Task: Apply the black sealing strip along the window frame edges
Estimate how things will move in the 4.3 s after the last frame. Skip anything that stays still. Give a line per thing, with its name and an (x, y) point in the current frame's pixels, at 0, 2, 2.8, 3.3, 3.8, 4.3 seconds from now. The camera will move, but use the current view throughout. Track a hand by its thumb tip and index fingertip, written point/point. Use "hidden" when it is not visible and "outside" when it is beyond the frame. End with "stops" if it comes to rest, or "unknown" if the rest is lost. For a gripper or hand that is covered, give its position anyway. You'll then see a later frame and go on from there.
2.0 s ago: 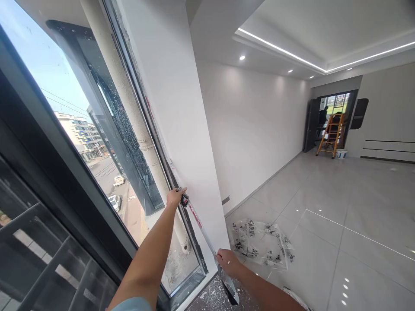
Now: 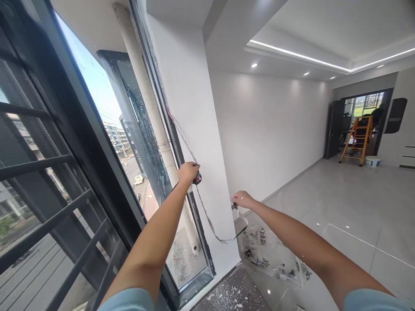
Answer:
long black and white tape strip with red print: (205, 212) (201, 197) (207, 180) (208, 183) (207, 188) (211, 186)
black and red tape wad with small knife: (196, 178) hidden (182, 225) (187, 226) (199, 201) hidden
right hand: (231, 199)/(237, 205) (195, 154)/(195, 155) (197, 154)/(197, 154) (198, 154)/(196, 154) (196, 153)/(194, 154) (201, 151)/(199, 152)

